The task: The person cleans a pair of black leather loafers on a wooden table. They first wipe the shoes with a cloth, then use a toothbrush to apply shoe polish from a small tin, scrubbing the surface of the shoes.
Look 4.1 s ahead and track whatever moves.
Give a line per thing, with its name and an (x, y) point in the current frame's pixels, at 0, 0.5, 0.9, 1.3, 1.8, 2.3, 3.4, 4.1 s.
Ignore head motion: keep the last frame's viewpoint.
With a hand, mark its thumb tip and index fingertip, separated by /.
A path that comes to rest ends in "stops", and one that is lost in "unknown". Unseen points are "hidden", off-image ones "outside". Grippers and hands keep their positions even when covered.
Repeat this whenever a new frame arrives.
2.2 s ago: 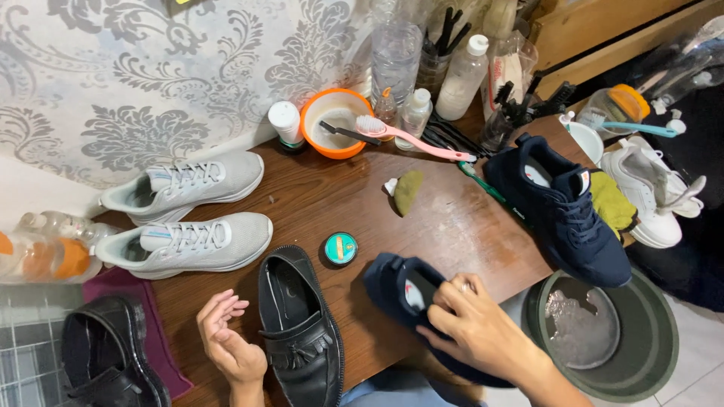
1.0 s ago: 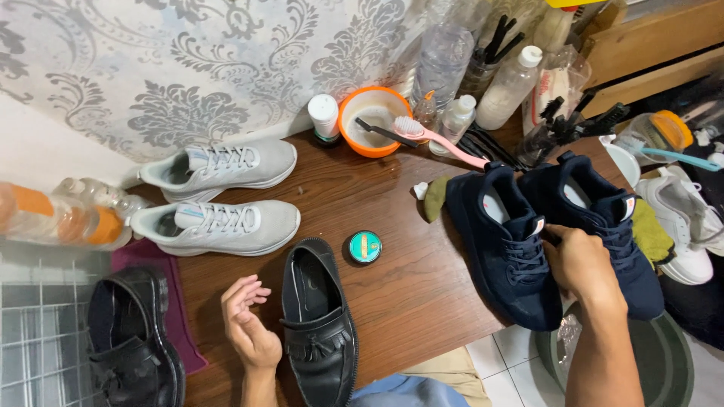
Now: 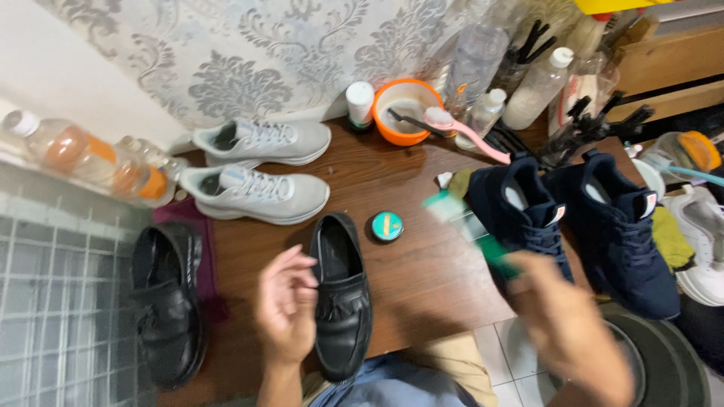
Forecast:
green toothbrush: (484, 241) (298, 380) (272, 398) (278, 394) (293, 395) (314, 383) (299, 379) (327, 355)
left hand: (312, 288)/(296, 253) (249, 369)/(264, 361) (227, 386)/(239, 364) (229, 385)/(253, 359) (243, 372)/(273, 366) (284, 374)/(290, 365) (235, 360)/(286, 374) (189, 334)/(230, 261)
right hand: (528, 304)/(513, 261) (350, 377)/(332, 364) (320, 401)/(299, 382) (320, 406)/(301, 387) (327, 406)/(308, 383) (351, 396)/(326, 374) (340, 389)/(319, 365) (350, 346)/(340, 327)

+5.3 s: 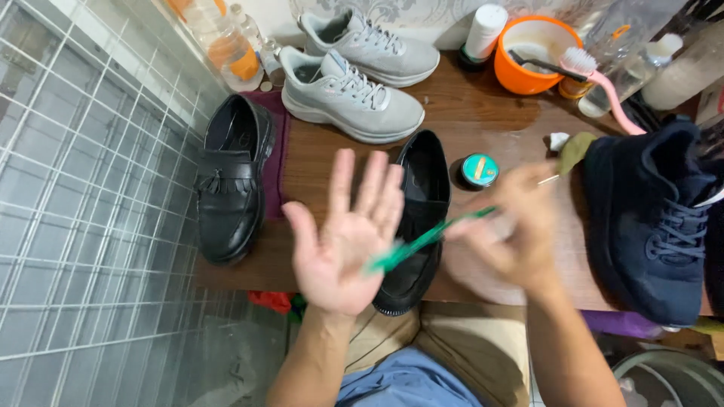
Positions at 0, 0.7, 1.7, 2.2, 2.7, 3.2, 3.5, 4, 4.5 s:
green toothbrush: (436, 234) (414, 271) (425, 266) (531, 375) (514, 352) (555, 328) (525, 329) (612, 345) (559, 268)
left hand: (289, 205)/(350, 152) (301, 207)/(370, 156) (312, 216)/(402, 171) (376, 360)/(367, 374) (485, 374)/(479, 301) (481, 392)/(458, 294) (486, 385)/(453, 287) (433, 330)/(436, 298) outside
right hand: (458, 216)/(471, 212) (443, 251)/(455, 247) (461, 259)/(485, 250) (551, 363)/(533, 359) (503, 353)/(515, 351) (529, 326)/(544, 327) (512, 327)/(530, 332) (617, 348)/(615, 365) (518, 234)/(540, 234)

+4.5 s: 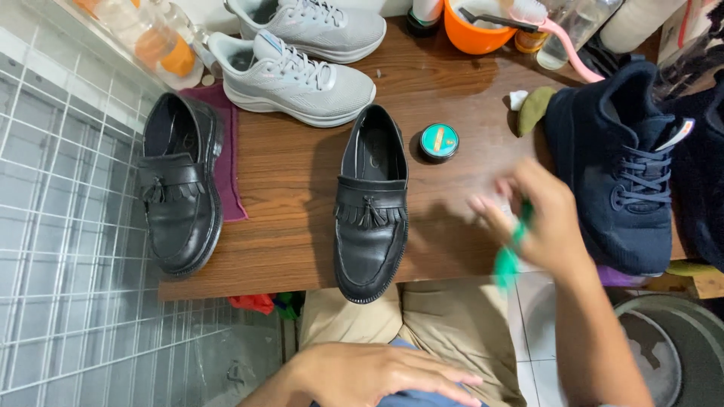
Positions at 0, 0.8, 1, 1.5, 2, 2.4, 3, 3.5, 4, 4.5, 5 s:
green toothbrush: (518, 232) (491, 172) (504, 198) (510, 238) (512, 254) (530, 261) (510, 265) (523, 256) (517, 254) (504, 265) (511, 269)
small round shoe polish tin: (438, 146) (452, 158) (456, 177) (467, 201) (479, 223) (488, 243) (480, 229) (475, 226) (463, 211) (464, 217) (466, 226)
black tin lid with teal label: (439, 140) (460, 154) (465, 172) (478, 199) (486, 220) (495, 243) (487, 229) (480, 224) (473, 208) (471, 213) (483, 224)
left hand: outside/(473, 402) (446, 228)/(438, 195) (437, 192)/(440, 164) (441, 193)/(472, 178) (453, 200)/(495, 219) (478, 207)/(506, 242) (486, 234)/(483, 213) (474, 196)/(495, 207) (437, 188)/(462, 213) (440, 196)/(473, 234) (437, 200)/(474, 194)
right hand: (474, 203)/(497, 199) (454, 190)/(453, 139) (459, 203)/(457, 149) (465, 226)/(461, 169) (471, 241)/(466, 186) (489, 254)/(481, 213) (472, 241)/(471, 197) (472, 261)/(457, 221) (469, 241)/(449, 187) (470, 245)/(471, 186) (479, 251)/(482, 204)

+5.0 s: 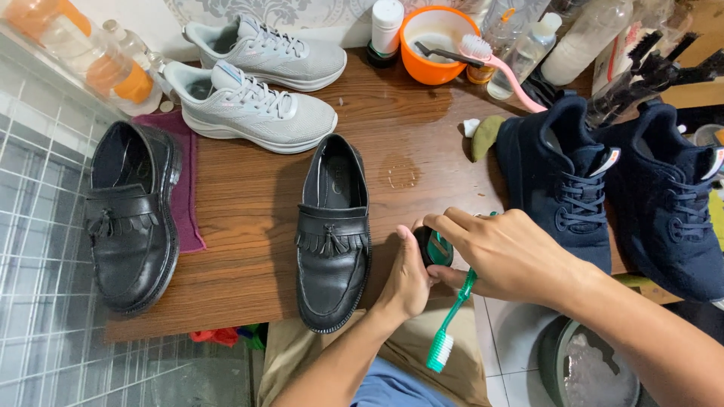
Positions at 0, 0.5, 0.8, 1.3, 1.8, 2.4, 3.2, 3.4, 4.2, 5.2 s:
green toothbrush: (465, 292) (475, 293) (469, 290) (476, 290) (469, 255) (516, 218) (478, 228) (475, 226) (475, 226) (486, 231)
small round shoe polish tin: (427, 248) (426, 250) (427, 249) (424, 246) (416, 222) (422, 215) (430, 217) (430, 213) stops
black tin lid with teal label: (438, 248) (435, 248) (438, 248) (437, 242) (470, 212) (465, 201) stops
left hand: (397, 224)/(433, 217) (398, 223)/(435, 217) (405, 217)/(440, 223) (395, 222)/(437, 244) (382, 218)/(420, 200) (426, 237)/(396, 205) (436, 237)/(414, 194) (437, 234)/(415, 190) (436, 232)/(415, 191) (453, 339)/(448, 302)
right hand: (435, 275)/(436, 228) (445, 272)/(425, 223) (434, 276)/(430, 221) (460, 247)/(429, 245) (464, 239)/(476, 194) (494, 233)/(505, 220) (489, 238)/(489, 231) (485, 234)/(486, 230) (487, 233)/(486, 229) (494, 242)/(482, 253)

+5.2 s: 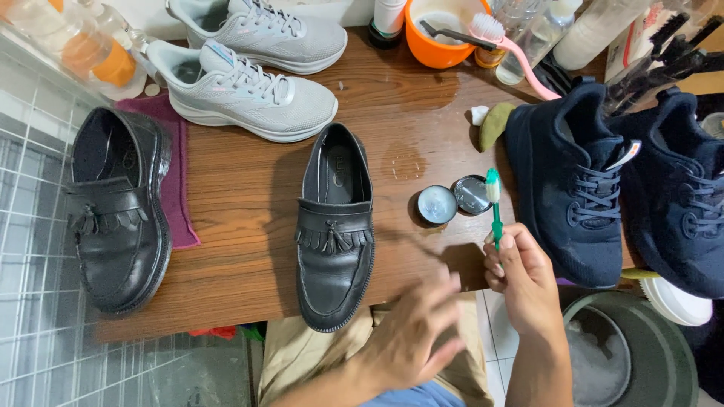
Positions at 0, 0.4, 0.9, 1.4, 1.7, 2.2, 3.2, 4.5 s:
green toothbrush: (497, 226) (472, 229) (461, 241) (451, 254) (485, 268) (495, 288) (548, 285) (429, 223)
black leather tassel loafer: (335, 226) (335, 226) (335, 226) (335, 226) (335, 226) (335, 226) (334, 233) (335, 280)
left hand: (461, 338)/(458, 302) (334, 332)/(307, 311) (305, 326)/(287, 309) outside (245, 295)/(266, 335) (402, 169)/(333, 198) (318, 208)/(354, 212) (315, 287)/(306, 248)
right hand: (505, 238)/(492, 249) (479, 239)/(468, 247) (475, 245)/(459, 245) (458, 251)/(463, 254) (497, 268)/(491, 268) (510, 287)/(511, 275) (570, 287)/(541, 282) (422, 223)/(449, 230)

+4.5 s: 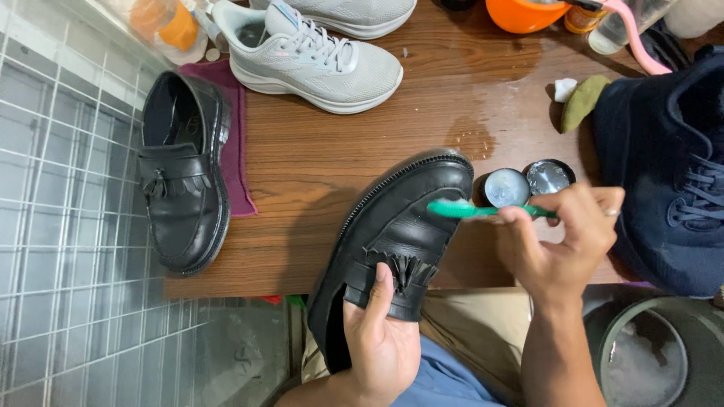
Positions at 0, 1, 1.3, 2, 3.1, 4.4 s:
green toothbrush: (503, 211) (503, 205) (551, 204) (569, 213) (489, 209) (471, 204)
black leather tassel loafer: (390, 262) (388, 264) (386, 266) (385, 246) (391, 255) (393, 260)
left hand: (378, 271)/(368, 228) (371, 276)/(364, 235) (369, 268)/(369, 231) (371, 244)/(378, 201) (361, 268)/(374, 219) (330, 292)/(370, 232)
right hand: (496, 212)/(525, 221) (478, 211)/(518, 217) (547, 192)/(571, 217) (580, 219)/(577, 207) (486, 210)/(512, 216) (483, 196)/(514, 196)

